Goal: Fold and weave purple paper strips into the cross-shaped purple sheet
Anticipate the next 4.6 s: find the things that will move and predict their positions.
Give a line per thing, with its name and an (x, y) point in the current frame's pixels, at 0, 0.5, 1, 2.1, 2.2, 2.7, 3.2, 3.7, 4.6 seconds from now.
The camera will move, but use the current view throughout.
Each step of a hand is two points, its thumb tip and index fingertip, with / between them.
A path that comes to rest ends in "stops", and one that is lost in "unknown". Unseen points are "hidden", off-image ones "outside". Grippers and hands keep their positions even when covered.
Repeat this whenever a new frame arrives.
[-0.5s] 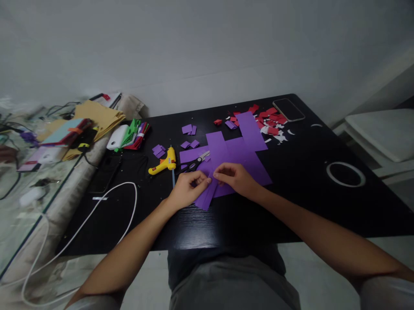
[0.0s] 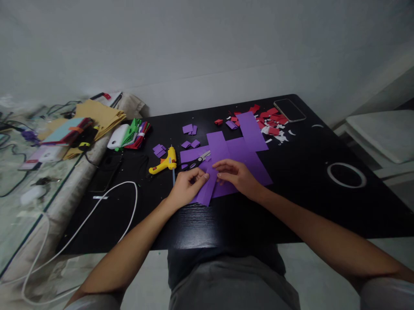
folded purple paper strip: (207, 187) (206, 185) (206, 185) (212, 178) (212, 178) (209, 186) (209, 186) (211, 182) (203, 178)
left hand: (209, 175)/(205, 183) (207, 173)/(204, 182) (207, 173)/(204, 181) (208, 175)/(205, 177) (208, 175)/(205, 177) (206, 176)/(204, 175) (207, 174)/(205, 174) (208, 175)/(205, 173) (197, 168)/(197, 165)
right hand: (216, 176)/(213, 168) (215, 176)/(212, 168) (215, 177)/(211, 167) (212, 175)/(215, 176) (211, 176)/(214, 176) (213, 176)/(212, 173) (214, 175)/(212, 172) (215, 175)/(214, 170) (225, 162)/(227, 151)

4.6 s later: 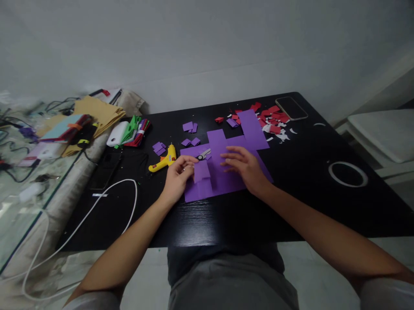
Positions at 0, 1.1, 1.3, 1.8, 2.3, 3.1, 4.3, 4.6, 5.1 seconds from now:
folded purple paper strip: (202, 177) (219, 182) (219, 182) (217, 178) (220, 184) (213, 185) stops
left hand: (197, 167)/(197, 163) (207, 171)/(206, 168) (207, 172)/(206, 169) (208, 174)/(206, 169) (206, 174)/(206, 171) (204, 174)/(207, 173) (206, 176)/(207, 169) (209, 176)/(208, 171) (209, 174)/(205, 173)
right hand: (225, 160)/(227, 149) (214, 173)/(211, 167) (213, 173)/(210, 168) (215, 168)/(214, 172) (215, 172)/(213, 168) (215, 173)/(214, 167) (213, 177)/(212, 167) (214, 175)/(215, 168) (213, 175)/(214, 171)

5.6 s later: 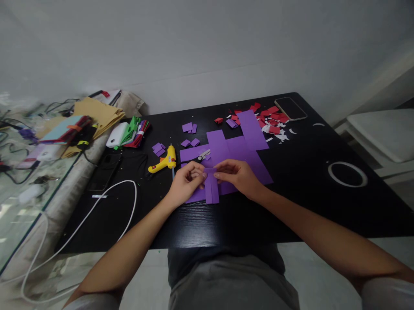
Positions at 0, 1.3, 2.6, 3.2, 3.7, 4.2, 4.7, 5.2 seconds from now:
right hand: (212, 176)/(215, 170) (211, 176)/(215, 173) (222, 154)/(221, 166) (238, 168)/(230, 169) (233, 171)/(227, 168) (230, 170)/(226, 167) (229, 167)/(224, 166) (226, 171)/(223, 166)

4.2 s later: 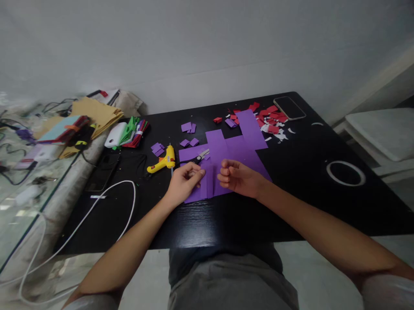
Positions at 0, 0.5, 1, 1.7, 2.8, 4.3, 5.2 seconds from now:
right hand: (229, 170)/(225, 166) (228, 166)/(223, 166) (225, 170)/(222, 165) (223, 170)/(221, 166) (210, 175)/(215, 173) stops

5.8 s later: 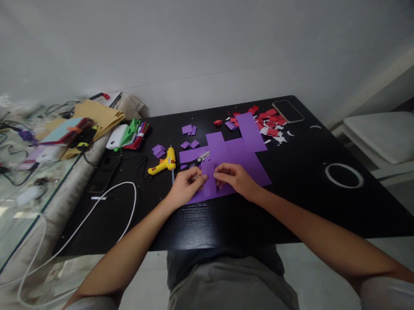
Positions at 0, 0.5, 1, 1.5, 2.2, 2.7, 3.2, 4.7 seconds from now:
folded purple paper strip: (210, 179) (209, 182) (208, 181) (207, 181) (211, 183) (209, 185) (212, 186) (209, 190)
left hand: (210, 176)/(203, 182) (210, 178)/(202, 183) (208, 172)/(201, 185) (205, 171)/(197, 185) (205, 177)/(206, 164) (205, 181)/(207, 167) (209, 175)/(205, 173) (208, 176)/(205, 174)

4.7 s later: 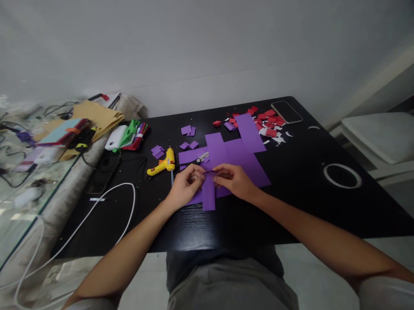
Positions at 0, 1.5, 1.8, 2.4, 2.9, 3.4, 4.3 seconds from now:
folded purple paper strip: (209, 190) (212, 190) (213, 188) (219, 190) (218, 191) (214, 195) (205, 187)

